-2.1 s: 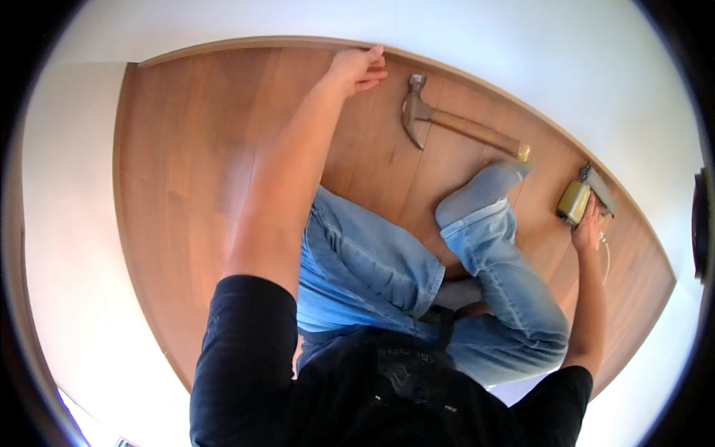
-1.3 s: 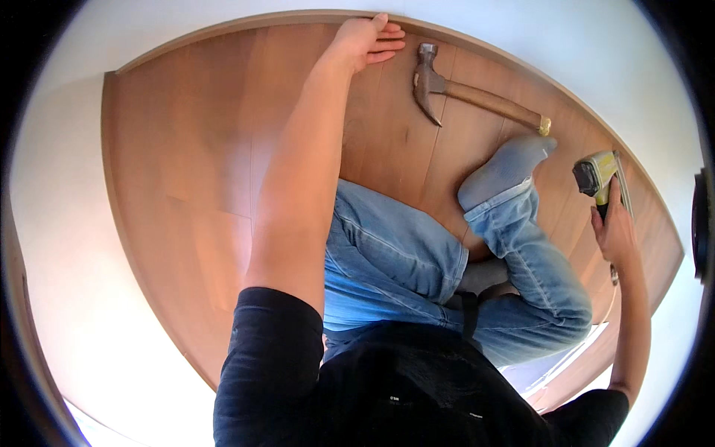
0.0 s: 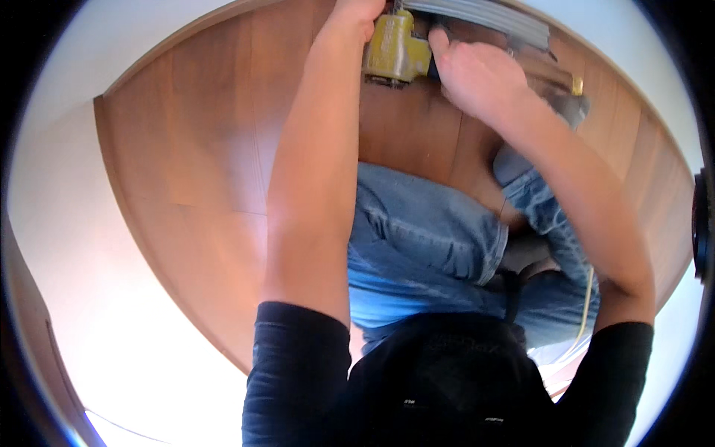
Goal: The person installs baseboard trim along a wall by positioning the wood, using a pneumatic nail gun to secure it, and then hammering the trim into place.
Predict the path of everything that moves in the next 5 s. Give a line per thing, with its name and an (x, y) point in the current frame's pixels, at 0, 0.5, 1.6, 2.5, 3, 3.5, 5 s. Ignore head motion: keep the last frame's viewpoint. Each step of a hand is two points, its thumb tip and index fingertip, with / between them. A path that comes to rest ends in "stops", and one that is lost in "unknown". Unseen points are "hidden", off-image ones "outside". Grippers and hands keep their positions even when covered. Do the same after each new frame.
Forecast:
claw hammer with wooden handle: (532, 69) (532, 69) (235, 112) outside stops
yellow-green pneumatic nail gun: (441, 45) (568, 249) (585, 327) (173, 225) (269, 212) hidden outside
left hand: outside outside (229, 149)/(219, 140) (189, 281)/(177, 273) (176, 242)/(161, 233) (223, 213)/(194, 202) unknown
right hand: (461, 73)/(449, 46) (550, 283)/(583, 229) (553, 337)/(594, 334) (223, 340)/(167, 186) (282, 315)/(328, 159) unknown

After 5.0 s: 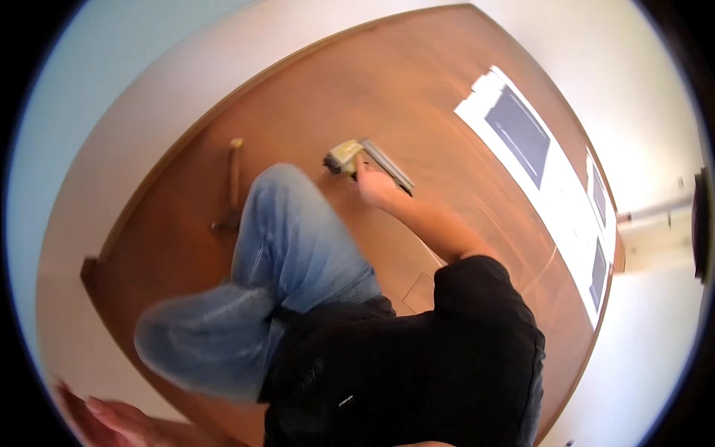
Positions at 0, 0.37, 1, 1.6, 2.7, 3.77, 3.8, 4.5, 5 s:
claw hammer with wooden handle: (234, 192) (234, 192) (234, 192) (234, 192) (349, 178) (349, 177) (349, 175) (354, 167) (349, 165)
yellow-green pneumatic nail gun: (363, 164) (388, 206) (427, 192) hidden hidden hidden hidden hidden (352, 273)
right hand: (352, 168)/(362, 141) (380, 210)/(383, 183) (413, 203)/(415, 182) (388, 152)/(381, 138) (317, 219)/(306, 218) (321, 228)/(302, 230) (322, 227)/(303, 229) (329, 220)/(306, 219) (324, 223)/(304, 219)

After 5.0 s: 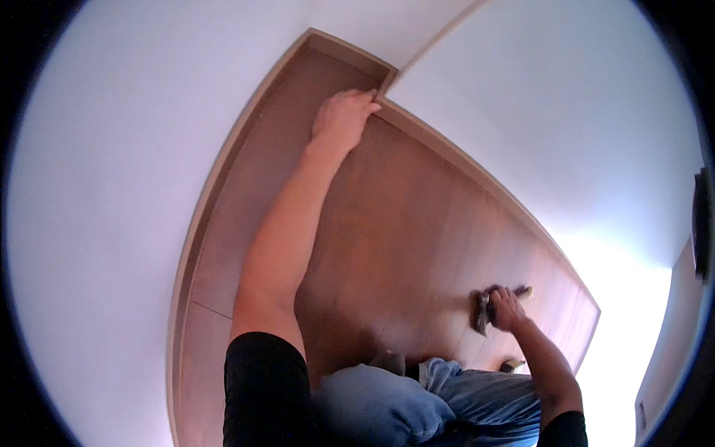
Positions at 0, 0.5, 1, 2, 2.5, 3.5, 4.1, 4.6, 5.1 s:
claw hammer with wooden handle: (499, 301) (501, 305) (500, 307) (360, 64) (373, 73) (433, 154) (442, 114) (438, 43) outside
left hand: (375, 104)/(371, 91) (372, 114)/(370, 88) (373, 121)/(363, 103) (364, 108)/(360, 103) (354, 115)/(364, 102) (370, 104)/(361, 89) (375, 109)/(364, 92) (376, 111)/(366, 94) (373, 116)/(362, 100)
right hand: (493, 313)/(489, 294) (492, 318)/(489, 301) (492, 326)/(489, 309) (353, 96)/(373, 77) (369, 74)/(388, 69) (413, 180)/(418, 156) (428, 174)/(433, 151) (493, 51)/(478, 82) outside

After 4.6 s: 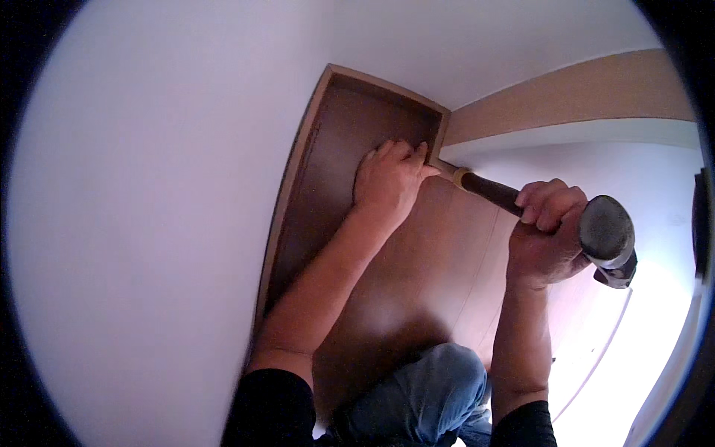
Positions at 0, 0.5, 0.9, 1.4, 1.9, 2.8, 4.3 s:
claw hammer with wooden handle: (531, 207) (574, 211) (477, 66) (572, 159) (499, 276) (524, 290) (522, 312)
yellow-green pneumatic nail gun: (541, 364) (541, 364) (541, 364) (541, 364) (541, 364) (541, 364) (557, 353)
left hand: (436, 170)/(421, 146) (432, 174)/(417, 149) (430, 169)/(414, 148) (427, 170)/(411, 146) (434, 171)/(419, 145) (396, 146)/(388, 138) (434, 156)/(419, 134)
right hand: (580, 215)/(553, 235) (637, 232)/(597, 242) (465, 62)/(482, 55) (533, 130)/(528, 131) (466, 273)/(471, 241) (473, 282)/(486, 261) (557, 362)/(555, 351)

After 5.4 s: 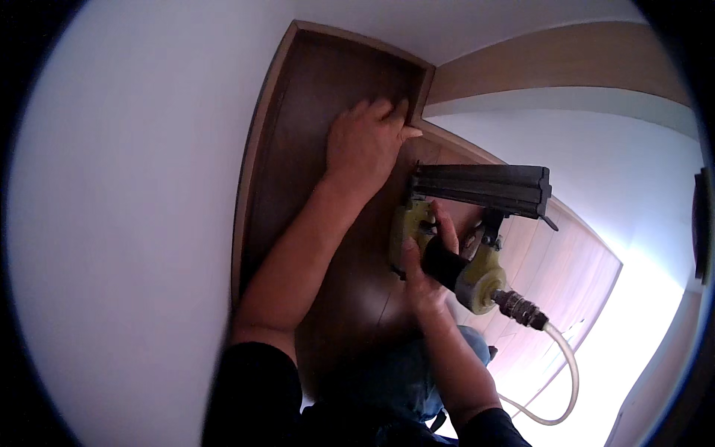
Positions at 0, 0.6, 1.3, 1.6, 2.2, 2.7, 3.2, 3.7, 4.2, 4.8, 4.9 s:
yellow-green pneumatic nail gun: (458, 229) (455, 218) (438, 248) (528, 256) (532, 244) (534, 241) (546, 318) (540, 291) (536, 280) (563, 291) (563, 291)
left hand: (418, 133)/(402, 102) (401, 133)/(401, 105) (366, 134)/(354, 125) (377, 139)/(365, 133) (380, 144)/(369, 128) (383, 144)/(363, 133) (377, 104)/(352, 93) unknown
right hand: (409, 241)/(440, 209) (401, 223)/(433, 193) (409, 258)/(418, 230) (504, 267)/(522, 250) (511, 250)/(531, 237) (513, 250)/(532, 236) (535, 326)/(548, 319) (535, 313)/(547, 300) (532, 299)/(545, 290) (516, 329)/(533, 323) (505, 334)/(523, 330)

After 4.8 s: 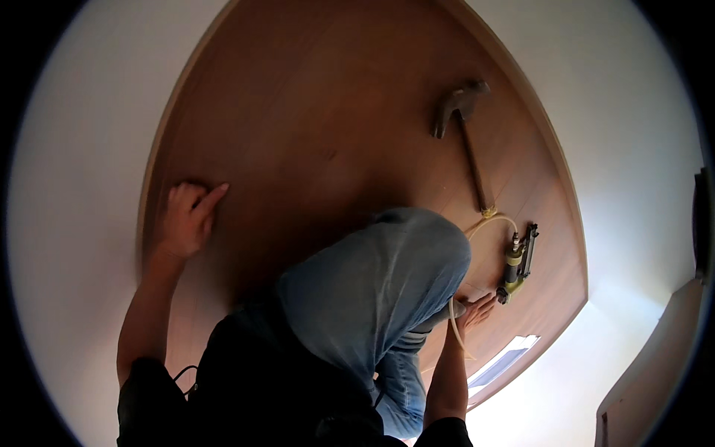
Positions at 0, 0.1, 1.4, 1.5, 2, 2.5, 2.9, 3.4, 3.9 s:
left hand: (206, 209)/(224, 185) (206, 208)/(223, 185) (200, 364)/(194, 357) (201, 365)/(194, 358) (217, 391)/(207, 384) (181, 400)/(170, 397) (169, 394)/(161, 391) stops
right hand: (471, 298)/(492, 295) (457, 299)/(480, 297) (359, 357)/(378, 327) (279, 398)/(283, 366) (310, 241)/(318, 203) (277, 256)/(303, 227) (167, 268)/(184, 219) (132, 282)/(149, 229) (136, 276)/(154, 227)

